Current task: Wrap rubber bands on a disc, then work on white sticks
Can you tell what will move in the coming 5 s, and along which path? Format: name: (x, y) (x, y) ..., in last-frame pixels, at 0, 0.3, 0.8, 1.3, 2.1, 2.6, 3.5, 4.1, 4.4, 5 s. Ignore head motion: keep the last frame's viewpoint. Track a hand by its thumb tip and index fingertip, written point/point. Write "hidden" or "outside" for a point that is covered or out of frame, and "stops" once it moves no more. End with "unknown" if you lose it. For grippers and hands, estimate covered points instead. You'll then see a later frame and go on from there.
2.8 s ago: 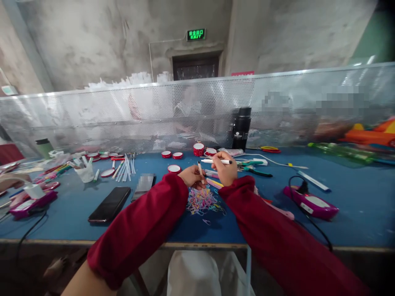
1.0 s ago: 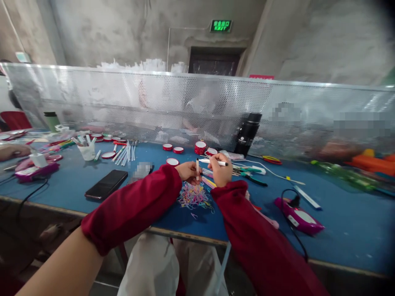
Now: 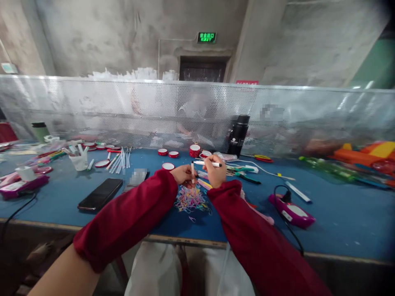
right hand: (207, 158)/(206, 163) (208, 158)/(208, 163) (208, 158)/(207, 162) (209, 158)/(208, 162) (208, 158)/(207, 163) (209, 153)/(210, 157) (215, 153)/(213, 159) stops

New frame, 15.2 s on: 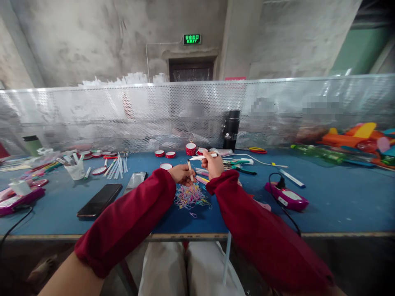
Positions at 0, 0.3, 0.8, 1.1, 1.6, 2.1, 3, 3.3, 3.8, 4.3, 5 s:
right hand: (203, 150)/(205, 156) (203, 150)/(205, 156) (203, 150)/(205, 156) (203, 150)/(205, 156) (202, 150)/(205, 156) (203, 150)/(205, 156) (202, 151)/(204, 157) (206, 148)/(205, 154) (196, 154)/(196, 157) (188, 165)/(192, 158) (204, 150)/(196, 151)

